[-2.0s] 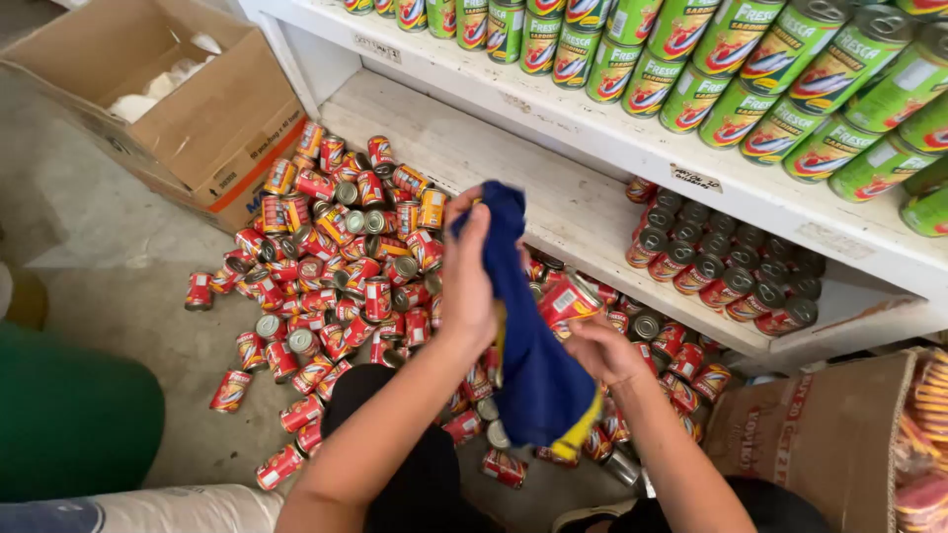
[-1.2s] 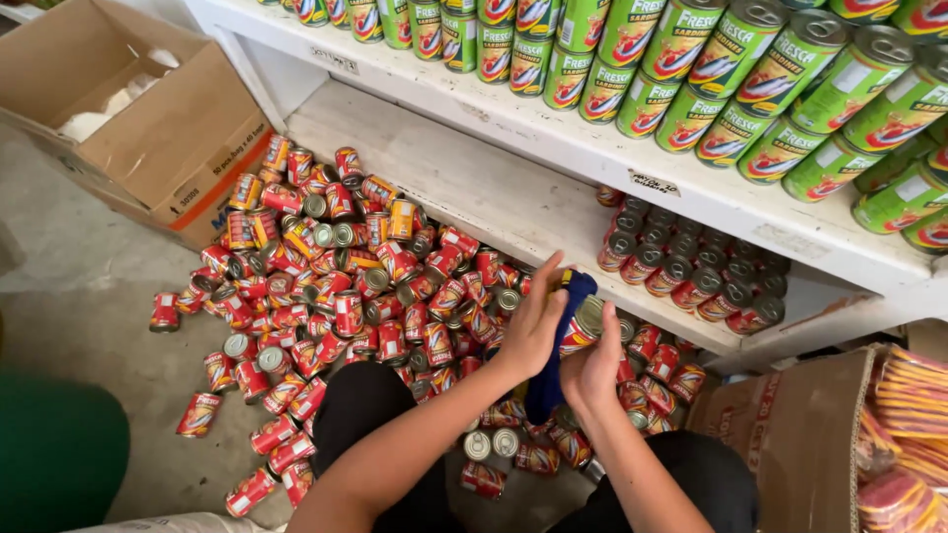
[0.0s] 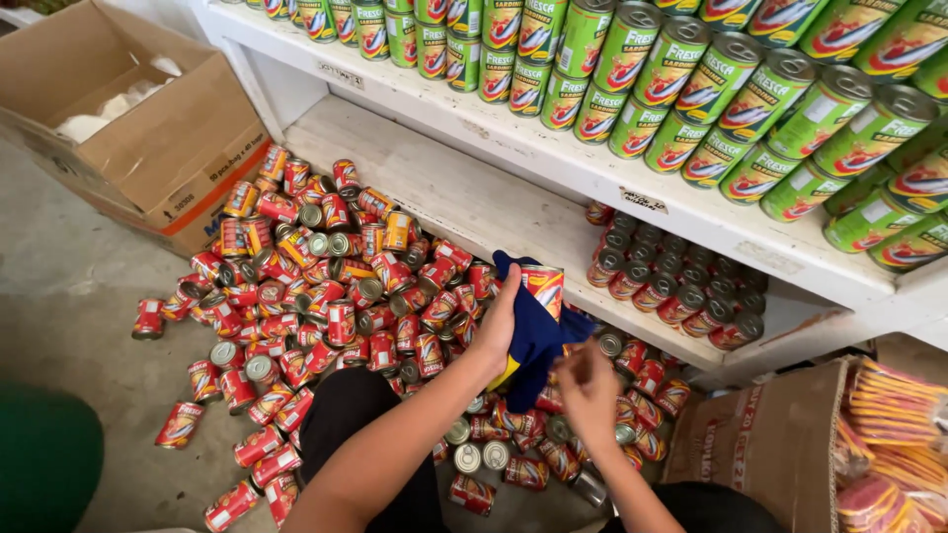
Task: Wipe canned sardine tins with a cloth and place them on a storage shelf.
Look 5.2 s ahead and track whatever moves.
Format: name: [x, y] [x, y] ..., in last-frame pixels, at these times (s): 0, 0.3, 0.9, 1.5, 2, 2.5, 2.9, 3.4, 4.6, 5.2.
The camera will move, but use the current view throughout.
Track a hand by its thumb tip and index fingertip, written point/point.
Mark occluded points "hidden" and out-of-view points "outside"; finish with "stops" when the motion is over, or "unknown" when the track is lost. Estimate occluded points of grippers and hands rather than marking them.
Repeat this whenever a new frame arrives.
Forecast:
blue and yellow cloth: [533, 338] [542, 358] [526, 396] [521, 346] [527, 367] [503, 381] [500, 343] [499, 355] [500, 383] [424, 301]
red sardine tin: [542, 292] [580, 350] [547, 353] [592, 356] [583, 356] [567, 371] [571, 352] [564, 348] [531, 359] [554, 345]
left hand: [512, 268]/[549, 283] [555, 332]/[560, 332] [523, 322]/[540, 332] [566, 325]/[563, 321] [581, 369]/[590, 369] [553, 395]/[549, 389] [539, 310]/[536, 310] [547, 311]/[539, 308] [514, 332]/[527, 344] [396, 239]/[403, 252]
right hand: [562, 369]/[567, 348] [558, 354]/[573, 333] [526, 373]/[559, 327] [565, 367]/[601, 334] [580, 370]/[586, 337] [564, 392]/[566, 347] [582, 341]/[595, 346] [583, 366]/[570, 342] [526, 386]/[568, 356] [538, 367]/[584, 338]

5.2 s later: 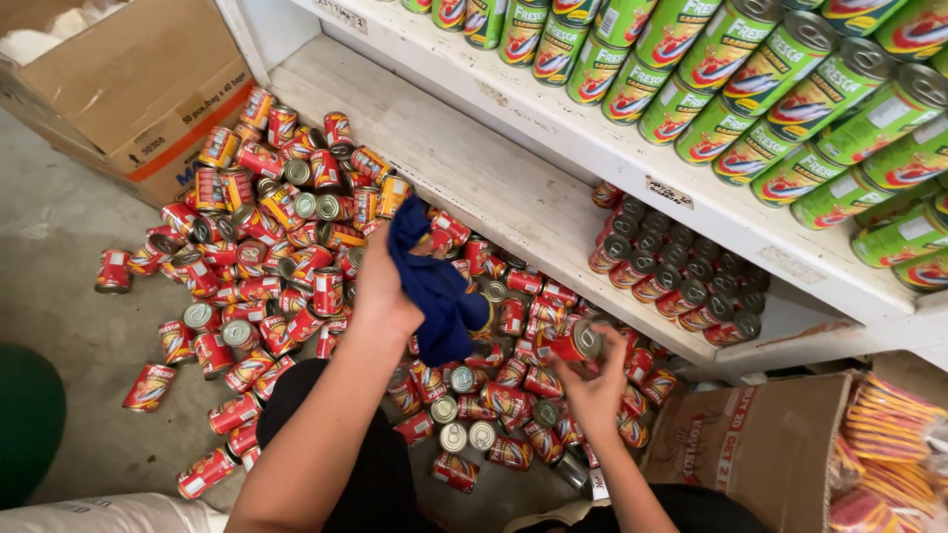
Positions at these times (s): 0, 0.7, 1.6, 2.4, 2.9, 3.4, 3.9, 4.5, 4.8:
blue and yellow cloth: [434, 289] [280, 327] [328, 312] [326, 312] [326, 315] [329, 304] [342, 332] [492, 342] [508, 390]
red sardine tin: [575, 343] [561, 239] hidden [593, 216] [596, 212] stops
red sardine tin: [490, 293] [490, 293] [490, 293] [490, 293] [490, 293] [490, 293] [504, 291] [538, 331] [566, 365]
left hand: [403, 218]/[412, 233] [211, 268]/[219, 284] [258, 278]/[260, 288] [259, 262]/[272, 275] [259, 268]/[272, 278] [281, 262]/[300, 264] [305, 273]/[330, 282] [553, 343]/[563, 292] [561, 308]/[565, 313]
right hand: [547, 356]/[596, 327] [552, 249]/[567, 229] [599, 233]/[614, 212] [593, 220]/[608, 214] [600, 215]/[612, 209] [497, 309]/[474, 274] [499, 298]/[516, 276] [552, 283]/[525, 284] [566, 348]/[588, 322]

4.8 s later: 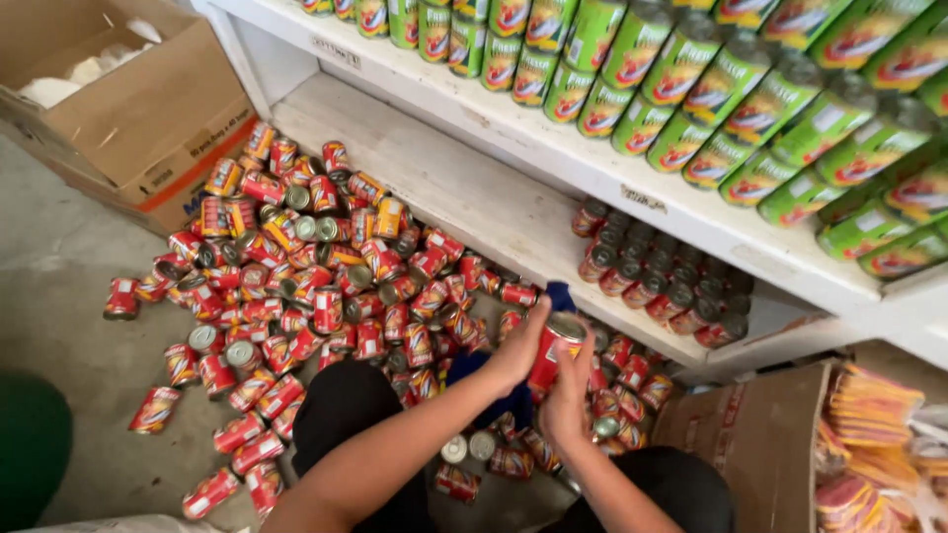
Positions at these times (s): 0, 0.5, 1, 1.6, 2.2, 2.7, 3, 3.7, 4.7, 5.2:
blue and yellow cloth: [504, 378] [497, 384] [527, 328] [532, 348] [514, 365] [511, 385] [509, 384] [520, 363] [524, 363] [511, 377]
red sardine tin: [557, 351] [540, 357] [585, 341] [573, 345] [564, 355] [559, 358] [570, 346] [570, 349] [562, 329] [554, 340]
left hand: [549, 296]/[556, 305] [550, 325]/[540, 347] [573, 346]/[572, 310] [565, 349]/[567, 341] [545, 334]/[557, 329] [548, 328]/[549, 354] [538, 345]/[549, 337] [563, 364]/[553, 343] [562, 362]/[551, 323] [541, 324]/[540, 343]
right hand: [556, 333]/[577, 312] [519, 376]/[561, 336] [557, 357]/[594, 326] [550, 377]/[570, 340] [552, 376]/[576, 336] [560, 385]/[578, 350] [549, 382]/[598, 346] [561, 390]/[578, 349] [552, 387]/[577, 338] [554, 385]/[571, 342]

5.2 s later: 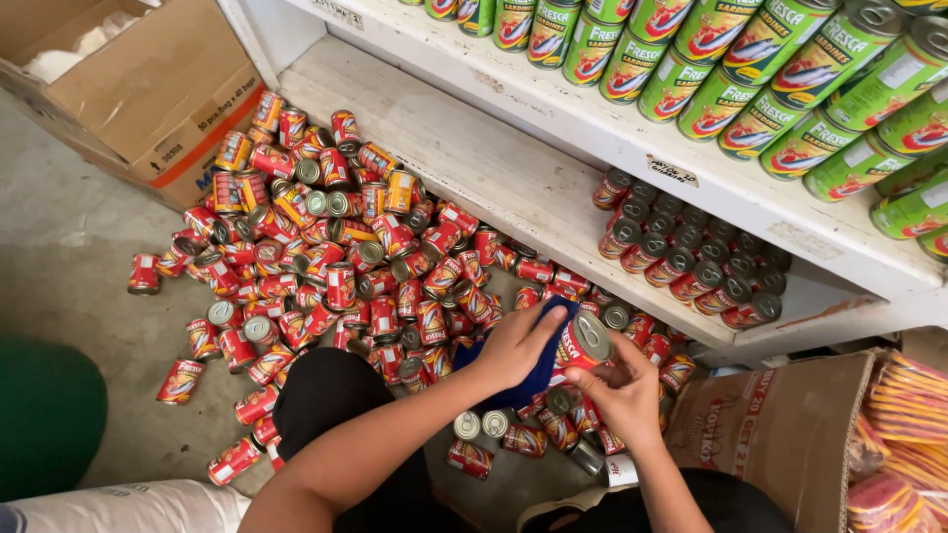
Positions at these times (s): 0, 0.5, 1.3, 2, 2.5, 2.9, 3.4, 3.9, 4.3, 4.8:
blue and yellow cloth: [526, 367] [517, 377] [520, 369] [525, 369] [521, 361] [513, 380] [505, 343] [525, 353] [515, 371] [405, 362]
red sardine tin: [579, 348] [576, 354] [579, 355] [581, 353] [588, 347] [580, 360] [585, 358] [590, 353] [571, 353] [586, 292]
left hand: [559, 313]/[557, 332] [565, 311]/[577, 360] [566, 315]/[574, 323] [566, 324]/[565, 330] [558, 311]/[556, 310] [549, 324]/[548, 324] [561, 353]/[577, 323] [572, 341]/[581, 334] [547, 363]/[547, 359] [439, 391]/[439, 385]
right hand: [571, 376]/[589, 331] [575, 384]/[582, 330] [557, 383]/[576, 330] [557, 387]/[582, 322] [572, 380]/[605, 309] [551, 381]/[591, 328] [576, 372]/[595, 324] [584, 373]/[601, 323] [576, 373]/[579, 328] [597, 284]/[606, 281]

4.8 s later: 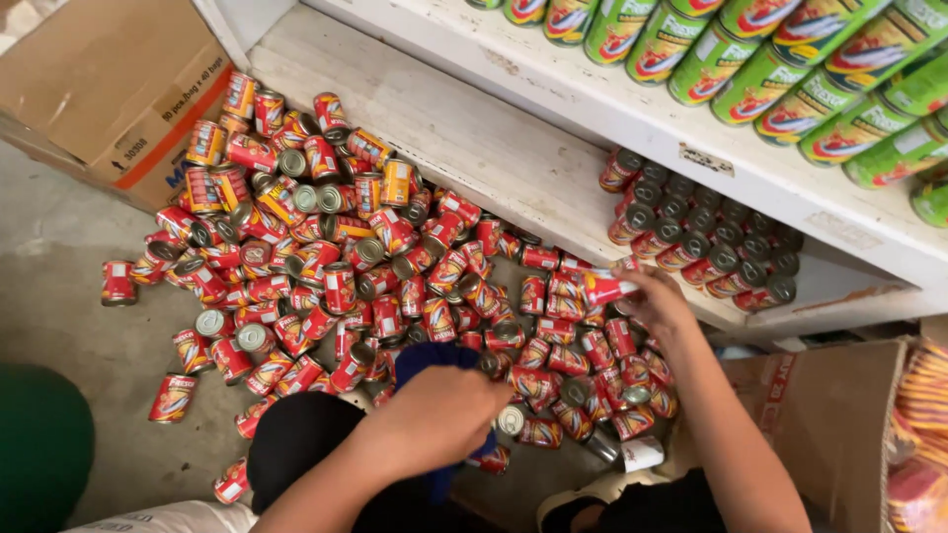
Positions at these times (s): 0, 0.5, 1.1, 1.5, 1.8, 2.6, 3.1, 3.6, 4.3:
blue and yellow cloth: [440, 388] [392, 391] [392, 371] [396, 365] [407, 371] [567, 360] [555, 342] [566, 350] [566, 328]
red sardine tin: [609, 284] [594, 199] [593, 187] [615, 187] stops
red sardine tin: [505, 338] [505, 338] [505, 338] [505, 338] [505, 338] [587, 333] [608, 326] [609, 332] [623, 312]
left hand: [481, 417]/[479, 409] [452, 427]/[457, 415] [453, 411]/[453, 402] [451, 409]/[452, 401] [467, 415]/[464, 405] [584, 298]/[593, 277] [598, 311]/[609, 275] [618, 336]/[613, 285] [585, 294]/[584, 284]
right hand: [620, 275]/[628, 270] [596, 218]/[603, 177] [611, 198]/[599, 168] [555, 244]/[542, 213] [466, 316]/[485, 280] [548, 349]/[564, 312] [583, 364]/[600, 328] [578, 362]/[593, 328] [635, 317]/[615, 305]

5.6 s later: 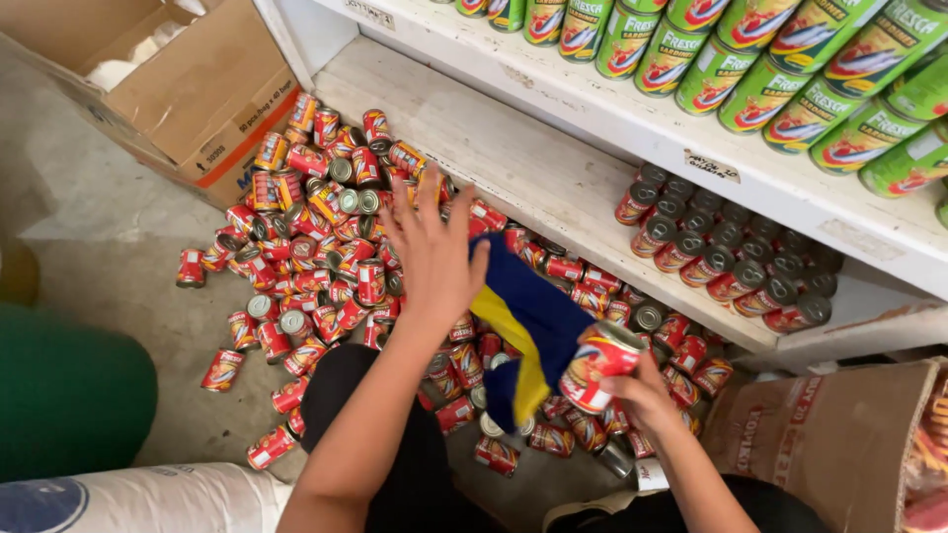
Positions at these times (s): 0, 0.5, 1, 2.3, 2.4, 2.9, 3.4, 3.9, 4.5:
blue and yellow cloth: [526, 329] [556, 381] [546, 312] [544, 358] [543, 361] [534, 337] [546, 367] [549, 366] [555, 381]
red sardine tin: [598, 366] [646, 359] [629, 308] [616, 303] [616, 306] [610, 306] [627, 302] [638, 319] [636, 326]
left hand: [484, 239]/[471, 191] [584, 391]/[609, 312] [614, 353]/[634, 326] [603, 329]/[621, 293] [598, 321]/[616, 287] [594, 315]/[597, 296] [575, 293]/[584, 287] [604, 317]/[612, 302] [604, 316]/[610, 305]
right hand: [597, 385]/[585, 335] [660, 393]/[625, 324] [598, 341]/[634, 293] [607, 337]/[624, 303] [606, 336]/[622, 303] [602, 338]/[604, 308] [649, 321]/[627, 306] [660, 328]/[632, 314] [664, 335]/[628, 319]

